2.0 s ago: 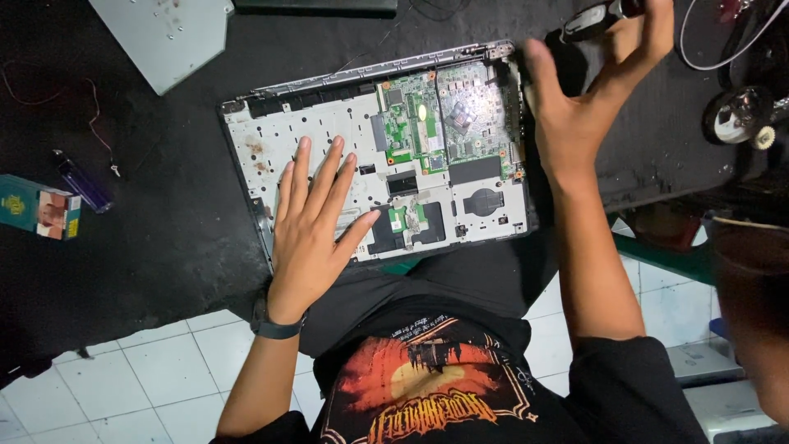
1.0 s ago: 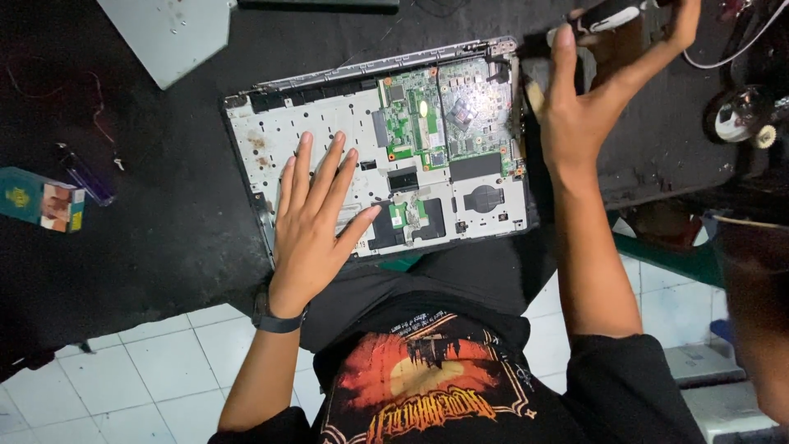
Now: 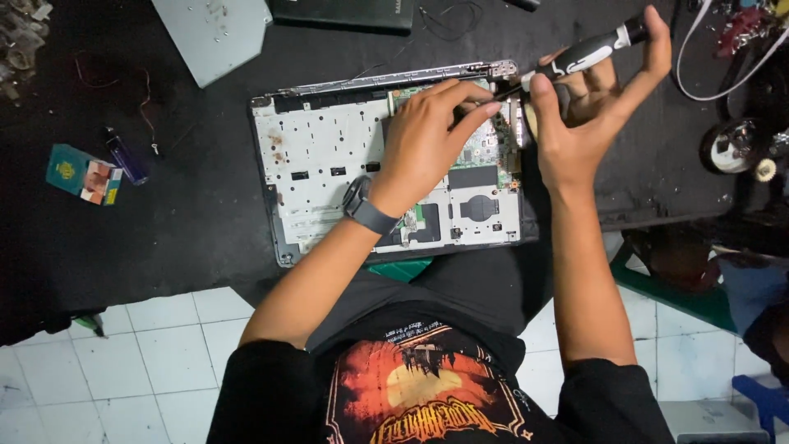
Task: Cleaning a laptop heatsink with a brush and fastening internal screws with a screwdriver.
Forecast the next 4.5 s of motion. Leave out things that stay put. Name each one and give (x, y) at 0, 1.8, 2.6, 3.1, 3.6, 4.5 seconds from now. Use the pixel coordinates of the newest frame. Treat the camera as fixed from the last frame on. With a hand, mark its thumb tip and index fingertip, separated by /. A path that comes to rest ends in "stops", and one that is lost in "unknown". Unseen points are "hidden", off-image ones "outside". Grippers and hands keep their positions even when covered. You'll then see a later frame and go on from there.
black and white screwdriver: (579, 57) (576, 55) (415, 49) (416, 46) (405, 65) (402, 63)
right hand: (540, 77)/(647, 27) (549, 60)/(634, 40) (399, 66)/(435, 14) (400, 63)/(431, 13) (398, 81)/(407, 47) (383, 78)/(412, 34)

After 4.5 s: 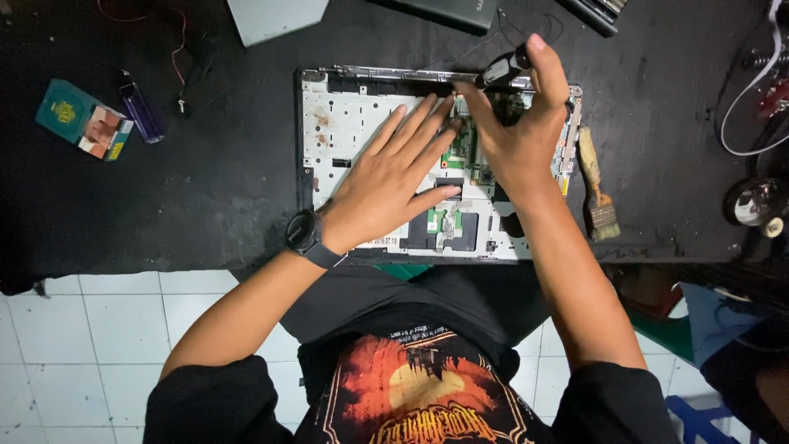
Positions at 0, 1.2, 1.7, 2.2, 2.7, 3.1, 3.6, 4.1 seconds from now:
black and white screwdriver: (501, 70) (501, 70) (502, 68) (501, 69) (503, 70) (534, 68) (563, 61) (571, 60)
left hand: (460, 190)/(455, 127) (459, 190)/(458, 124) (459, 190)/(454, 127) (458, 191)/(455, 127) (459, 191)/(453, 130) (456, 183)/(457, 123) (448, 128)/(450, 108) (455, 93)/(449, 90)
right hand: (463, 79)/(536, 46) (463, 82)/(533, 50) (465, 80)/(537, 42) (468, 80)/(535, 41) (464, 84)/(539, 42) (499, 77)/(592, 45) (520, 68)/(627, 45) (525, 68)/(635, 43)

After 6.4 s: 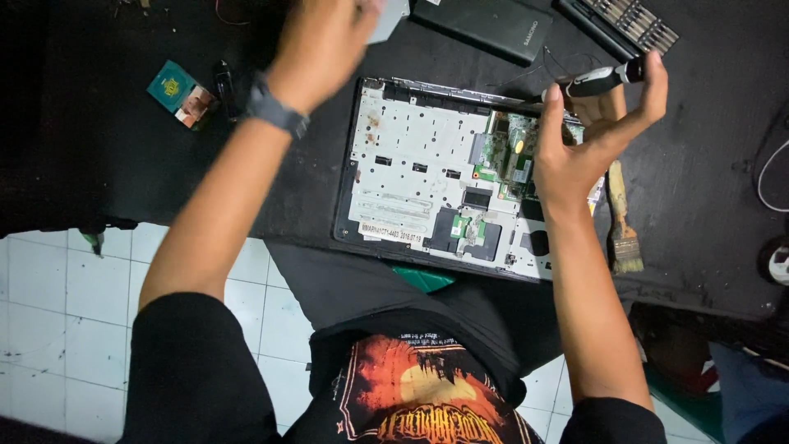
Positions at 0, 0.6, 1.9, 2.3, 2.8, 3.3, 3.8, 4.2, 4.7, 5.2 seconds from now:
black and white screwdriver: (594, 81) (687, 121) (529, 189) (529, 185) (527, 187) (530, 188) (539, 184) stops
right hand: (559, 83)/(650, 63) (641, 110)/(760, 137) (511, 191)/(553, 183) (522, 199)/(549, 185) (520, 194)/(543, 179) (517, 190)/(544, 178) (518, 191)/(567, 176) (506, 194)/(558, 169) (510, 196)/(562, 167) (518, 196)/(566, 174)

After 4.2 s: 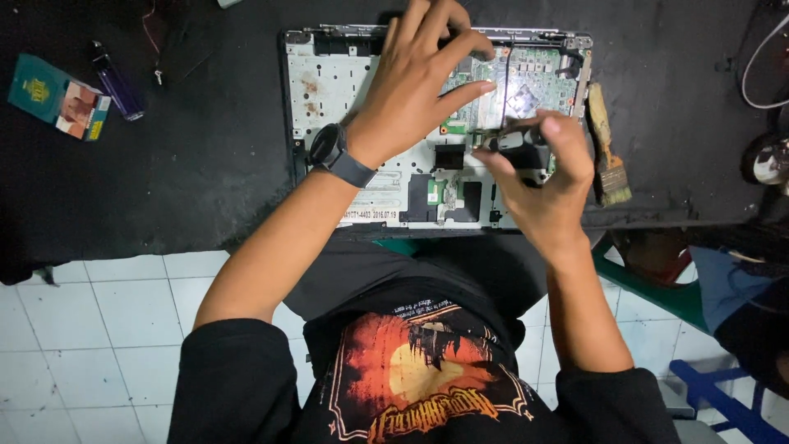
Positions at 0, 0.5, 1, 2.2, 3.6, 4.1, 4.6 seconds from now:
black and white screwdriver: (515, 139) (515, 137) (520, 139) (556, 139) (573, 120) (566, 123) (586, 122)
right hand: (481, 154)/(543, 124) (485, 155)/(545, 119) (494, 154)/(551, 127) (522, 138)/(613, 131) (534, 121)/(643, 107) (529, 125)/(633, 107) (546, 122)/(659, 114)

